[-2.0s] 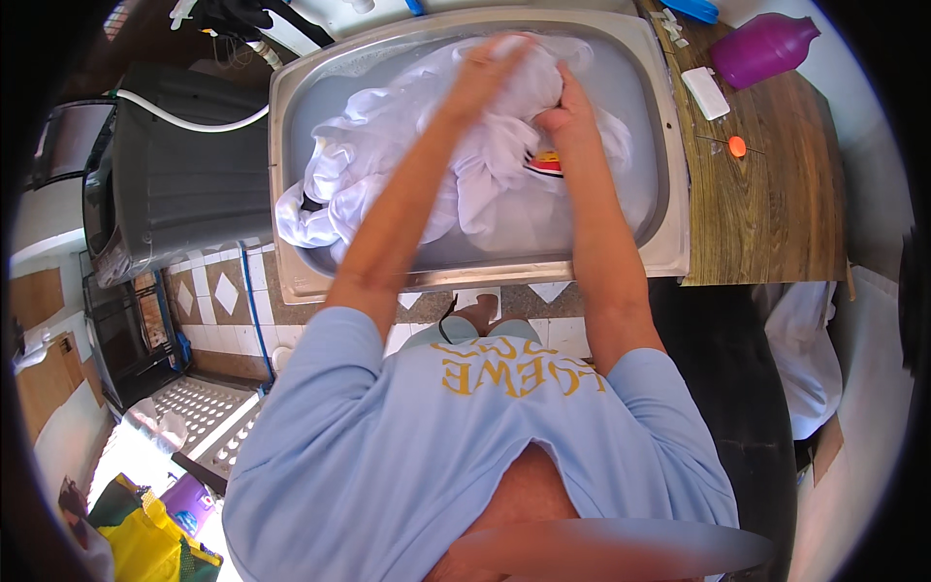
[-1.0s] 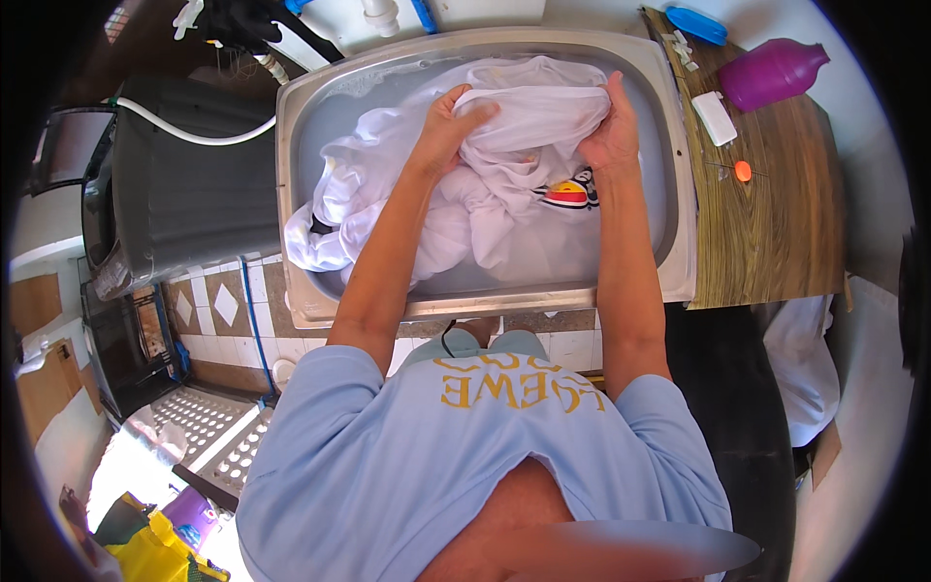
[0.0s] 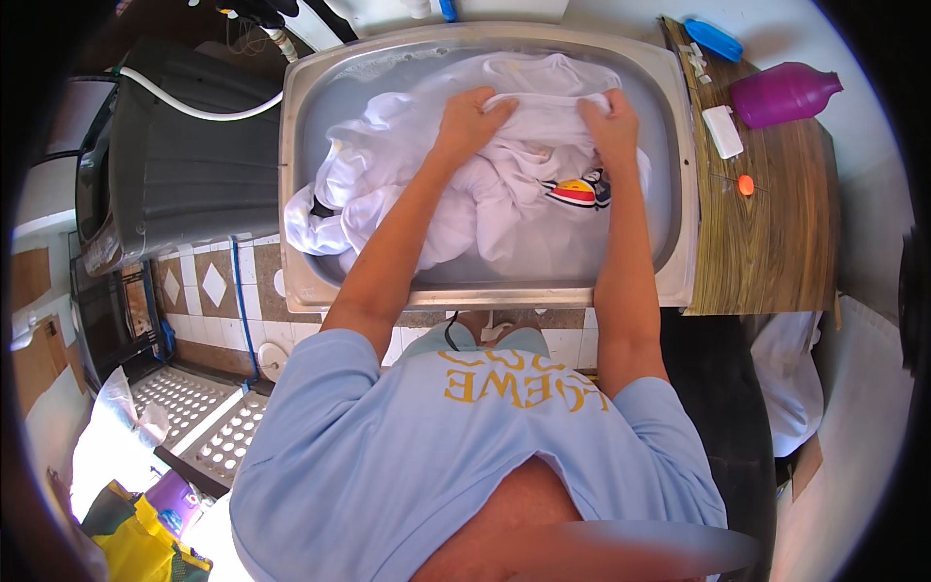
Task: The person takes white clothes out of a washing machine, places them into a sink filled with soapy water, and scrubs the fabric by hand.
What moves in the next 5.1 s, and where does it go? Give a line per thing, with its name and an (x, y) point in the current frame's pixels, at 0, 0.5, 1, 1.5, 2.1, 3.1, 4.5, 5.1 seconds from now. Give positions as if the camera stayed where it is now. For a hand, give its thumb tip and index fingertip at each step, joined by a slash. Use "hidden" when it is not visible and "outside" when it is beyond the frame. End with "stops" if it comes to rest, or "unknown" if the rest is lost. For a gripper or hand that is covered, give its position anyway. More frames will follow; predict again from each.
white T-shirt with colorful logo: (538, 167) (535, 156) (530, 155) (521, 161) (524, 171) (517, 167) (526, 178) (488, 198)
left hand: (510, 103)/(504, 109) (498, 97)/(499, 96) (467, 69)/(474, 73) (488, 117)/(473, 111) (579, 93)/(567, 102) (602, 97)/(580, 108) (495, 159)/(491, 136) (416, 192)/(404, 158)
right hand: (584, 101)/(594, 103) (596, 82)/(597, 83) (605, 75)/(598, 70) (564, 98)/(565, 100) (557, 84)/(534, 78) (562, 85)/(541, 85) (581, 178)/(582, 171) (555, 162)/(563, 137)

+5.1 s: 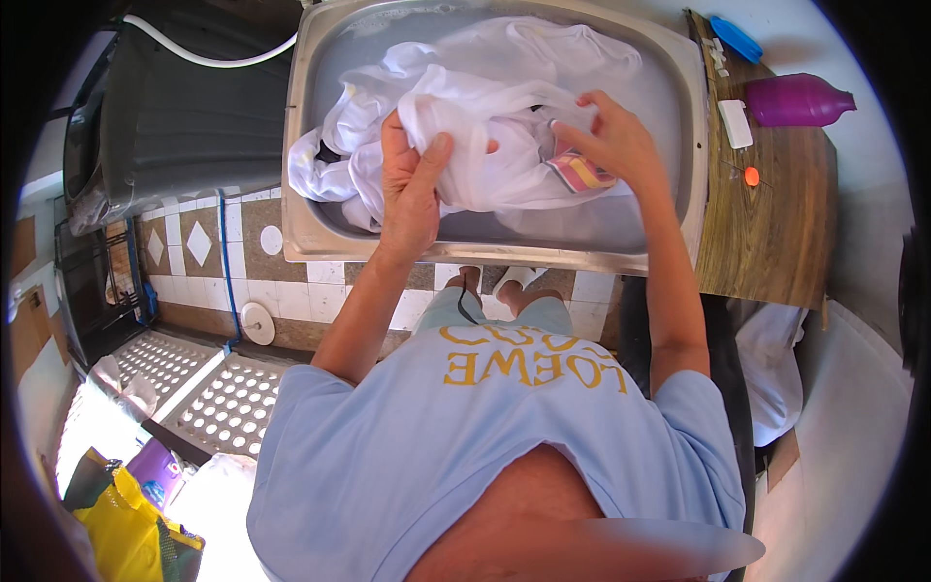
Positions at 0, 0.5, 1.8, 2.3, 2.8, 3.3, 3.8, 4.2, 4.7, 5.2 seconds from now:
white T-shirt with colorful logo: (509, 153) (564, 111) (663, 67) (669, 90) (673, 112) (564, 135) (570, 113) (581, 124) (564, 109) (587, 107)
left hand: (445, 135)/(435, 100) (380, 8)/outside unknown
right hand: (574, 129)/(584, 106) (713, 63)/(695, 51) unknown

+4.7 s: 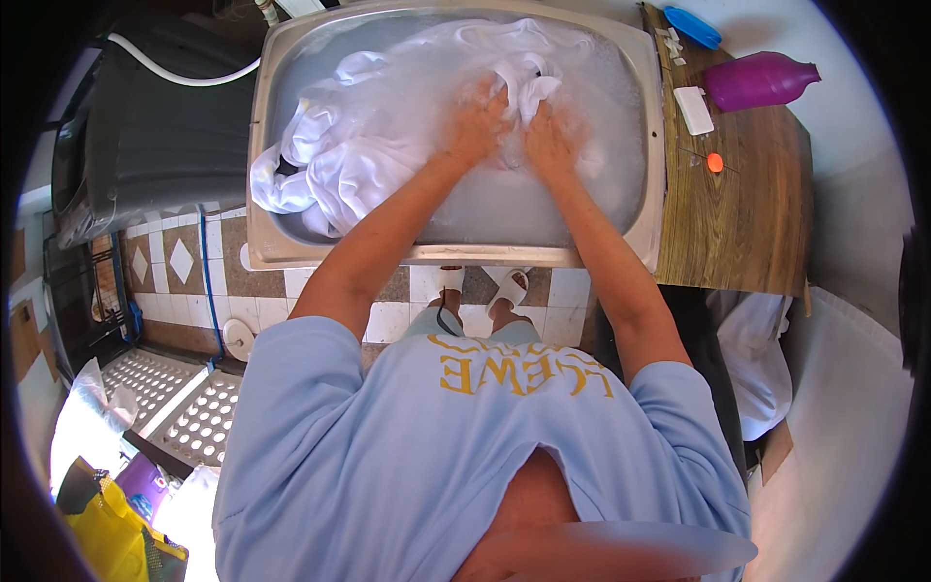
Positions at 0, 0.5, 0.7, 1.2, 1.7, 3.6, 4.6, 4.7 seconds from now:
white T-shirt with colorful logo: (518, 109) (537, 103) (546, 97) (556, 93) (530, 113) (604, 7) (554, 50) (584, 32)
left hand: (504, 118)/(502, 90) (450, 54)/(462, 61) (383, 30)/(409, 29) (485, 86)/(480, 59) (571, 64)/(554, 63) (553, 36)/(532, 1) (548, 129)/(485, 40) (575, 100)/(496, 21)
right hand: (526, 125)/(542, 100) (616, 71)/(594, 71) (711, 61)/(679, 41) (675, 25)/(621, 18) (554, 66)/(524, 64) unknown

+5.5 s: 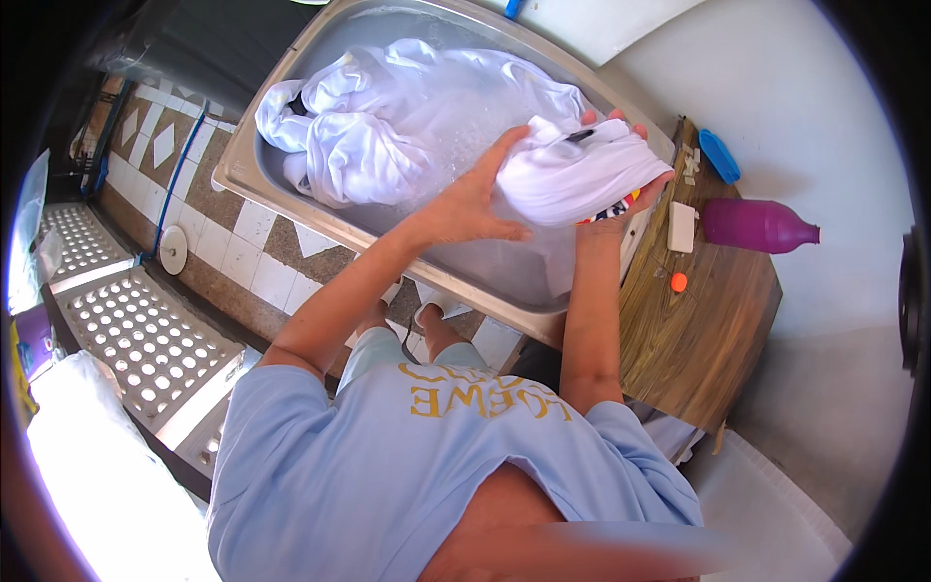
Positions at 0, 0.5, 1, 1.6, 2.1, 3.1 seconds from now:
white T-shirt with colorful logo: (579, 172) (575, 154) (548, 169) (522, 175) (182, 160) (63, 200)
left hand: (541, 202)/(532, 131) (564, 137)/(560, 118) (591, 240)/(596, 233) (562, 234)/(576, 230) (118, 141)/(143, 135) unknown
right hand: (672, 179)/(641, 127) (634, 142)/(597, 127) (541, 139)/(532, 151) (501, 168)/(509, 167) (206, 109)/(205, 89) (72, 133)/(70, 126)

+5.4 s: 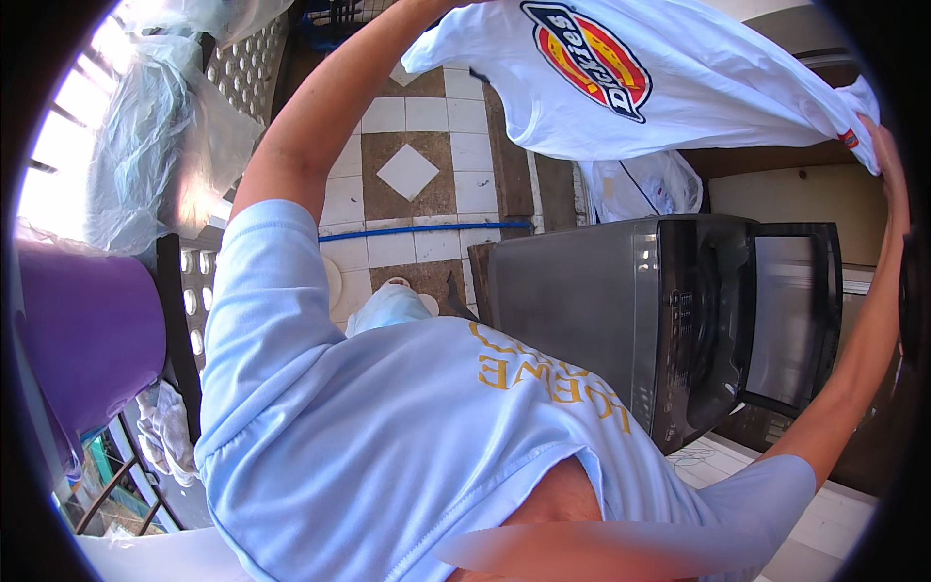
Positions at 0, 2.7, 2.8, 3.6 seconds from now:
white T-shirt with colorful logo: (640, 80) (660, 321) stops
left hand: outside (624, 265)/(618, 264) (599, 256)/(591, 254) (552, 363)/(547, 358)
right hand: (861, 112)/(858, 123) (717, 370)/(721, 357) (715, 381)/(719, 368) (540, 547)/(538, 538)

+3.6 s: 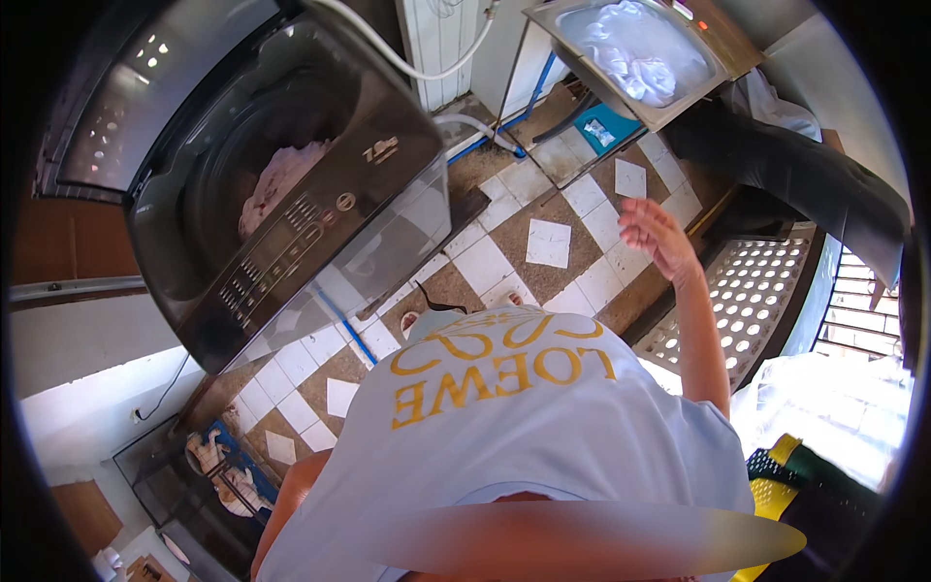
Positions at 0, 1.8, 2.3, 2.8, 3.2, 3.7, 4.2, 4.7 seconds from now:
plain white garment: (662, 41) (662, 41) (662, 41) (662, 41) (619, 26) stops

